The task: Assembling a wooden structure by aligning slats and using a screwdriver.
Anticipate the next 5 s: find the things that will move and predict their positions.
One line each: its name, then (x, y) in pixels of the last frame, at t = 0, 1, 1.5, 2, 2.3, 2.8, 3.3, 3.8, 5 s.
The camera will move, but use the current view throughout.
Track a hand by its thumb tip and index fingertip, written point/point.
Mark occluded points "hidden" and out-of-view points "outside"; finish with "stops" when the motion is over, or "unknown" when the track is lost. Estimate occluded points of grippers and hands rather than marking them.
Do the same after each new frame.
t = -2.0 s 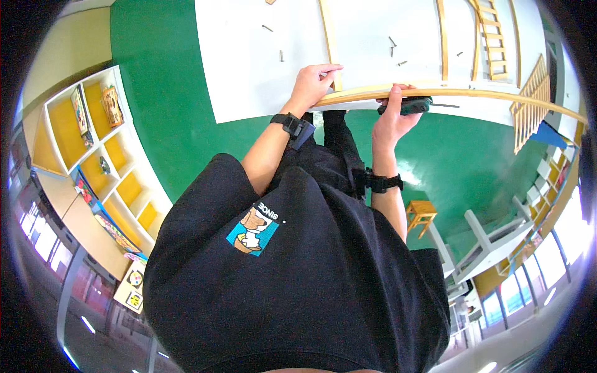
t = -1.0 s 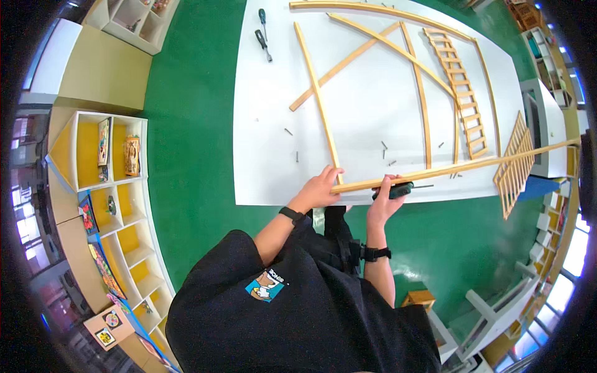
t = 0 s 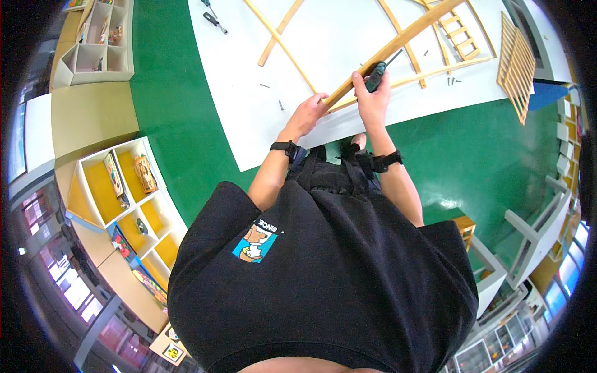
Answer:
wooden frame of joined slats: (347, 86) (271, 61) (224, 137) (231, 153) (237, 167) (253, 179) (249, 190) (265, 191) (270, 196)
dark green folding hex key set: (375, 76) (303, 98) (279, 144) (280, 155) (281, 168) (293, 176) (346, 159) (339, 162) (340, 163)
left hand: (330, 100)/(327, 97) (318, 98)/(326, 110) (322, 109)/(327, 128) (328, 108)/(332, 121) (327, 111)/(324, 125) (331, 114)/(332, 130) (326, 116)/(327, 130) (331, 118)/(333, 133) (329, 109)/(341, 133)
right hand: (353, 71)/(366, 70) (294, 106)/(311, 76) (286, 134)/(284, 119) (283, 141)/(282, 128) (282, 150)/(283, 140) (298, 159)/(294, 149) (340, 163)/(350, 146) (335, 162)/(341, 151) (335, 163)/(344, 153)

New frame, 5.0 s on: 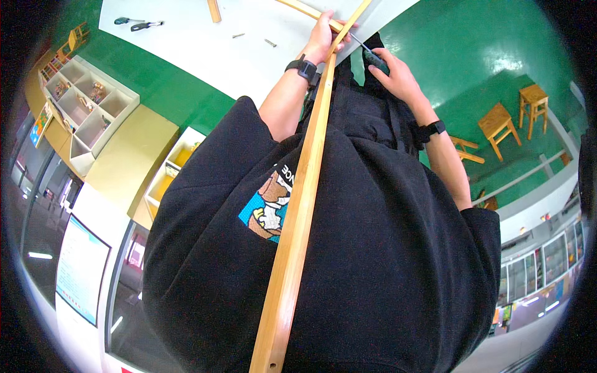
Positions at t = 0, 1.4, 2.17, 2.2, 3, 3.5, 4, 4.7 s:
wooden frame of joined slats: (317, 131) (330, 125) (329, 123) (328, 122) (278, 68) (287, 51) (281, 95) (269, 103)
left hand: (328, 8)/(358, 26) (335, 11)/(358, 32) (334, 13)/(358, 34) (335, 14)/(358, 34) (329, 18)/(350, 37) (329, 20)/(349, 37) (337, 17)/(351, 38) (333, 21)/(351, 43)
right hand: (370, 65)/(375, 48) (376, 67)/(378, 52) (380, 50)/(373, 48) (379, 50)/(373, 50) (372, 61)/(378, 57) (380, 59)/(385, 54) (374, 72)/(384, 50) (383, 66)/(398, 45)

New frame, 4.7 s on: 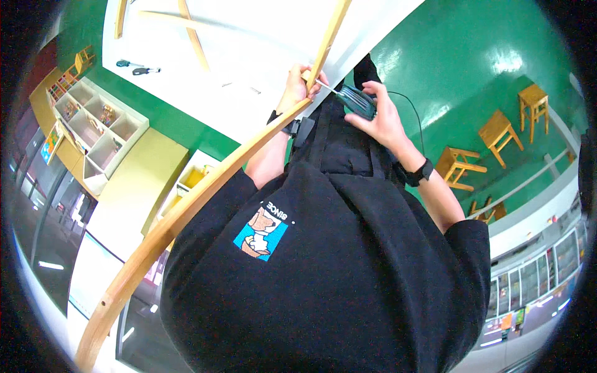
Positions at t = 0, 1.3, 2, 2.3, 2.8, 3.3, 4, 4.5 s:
wooden frame of joined slats: (252, 146) (256, 158) (255, 158) (254, 155) (252, 146) (255, 152) (252, 144) (254, 140)
right hand: (354, 104)/(367, 80) (367, 88)/(353, 109) (362, 95)/(354, 111) (358, 111)/(363, 84) (366, 89)/(358, 110) (356, 99)/(351, 110) (364, 89)/(355, 107) (361, 113)/(368, 90)

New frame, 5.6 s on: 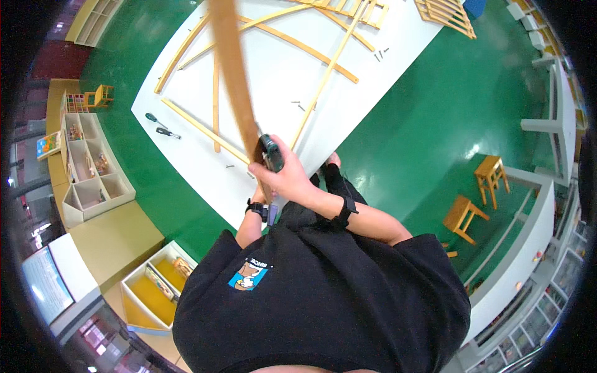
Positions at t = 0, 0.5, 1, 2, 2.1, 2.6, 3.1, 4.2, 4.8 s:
wooden frame of joined slats: (252, 140) (294, 140) (302, 133) (294, 132) (293, 132) (296, 132) (289, 132) (285, 140) (261, 136)
dark green folding hex key set: (271, 152) (317, 125) (335, 112) (328, 107) (326, 106) (327, 104) (325, 97) (322, 105) (279, 101)
left hand: (273, 161)/(280, 171) (263, 160)/(268, 168) (259, 156)/(266, 166) (257, 155)/(262, 165) (255, 155)/(260, 166) (259, 170)/(248, 158) (269, 173)/(253, 159) (270, 169)/(256, 158) (263, 166)/(255, 157)
right hand: (251, 164)/(260, 139) (294, 126)/(297, 121) (323, 101)/(325, 103) (316, 94)/(315, 97) (314, 94)/(313, 98) (315, 93)/(315, 99) (308, 91)/(310, 89) (305, 98)/(304, 93) (260, 106)/(262, 101)

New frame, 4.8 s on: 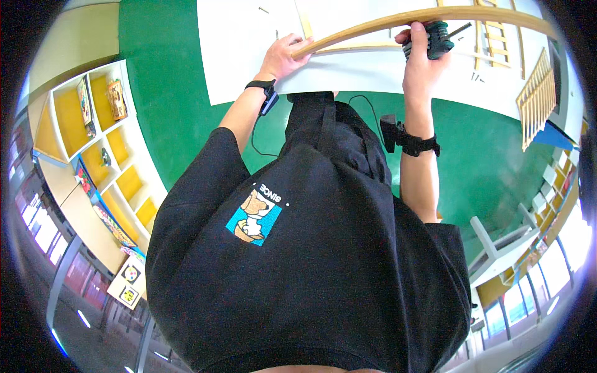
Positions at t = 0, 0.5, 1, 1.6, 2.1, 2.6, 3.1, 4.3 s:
wooden frame of joined slats: (354, 32) (366, 46) (367, 47) (358, 42) (293, 54) (279, 68) (276, 79) (268, 101)
dark green folding hex key set: (431, 41) (433, 59) (429, 57) (439, 49) (297, 30) (267, 88) (304, 103) (333, 86)
left hand: (309, 53)/(312, 38) (310, 60)/(316, 42) (321, 61)/(321, 39) (319, 57)/(318, 41) (291, 45)/(294, 39) (295, 52)/(298, 49) (300, 57)/(303, 49) (312, 39)/(315, 27)
right hand: (413, 23)/(415, 21) (431, 39)/(428, 37) (426, 37)/(427, 41) (426, 28)/(430, 29) (292, 42)/(297, 23) (267, 100)/(271, 78) (283, 108)/(276, 83) (336, 74)/(328, 68)

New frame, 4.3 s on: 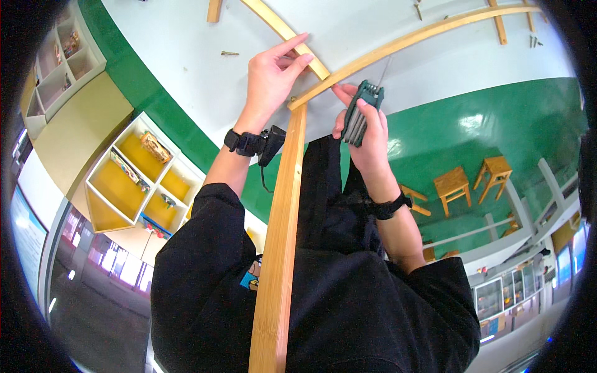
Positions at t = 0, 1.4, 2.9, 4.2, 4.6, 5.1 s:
dark green folding hex key set: (362, 113) (364, 129) (361, 127) (357, 129) (349, 137) (350, 137)
left hand: (311, 56)/(307, 36) (324, 93)/(319, 74) (324, 96)/(317, 71) (324, 97)/(315, 73) (324, 98)/(316, 75) (325, 99)/(320, 78)
right hand: (360, 98)/(347, 87) (352, 131)/(370, 112) (349, 128)/(368, 112) (345, 130)/(364, 117) (359, 116)/(341, 123) (367, 130)/(359, 131)

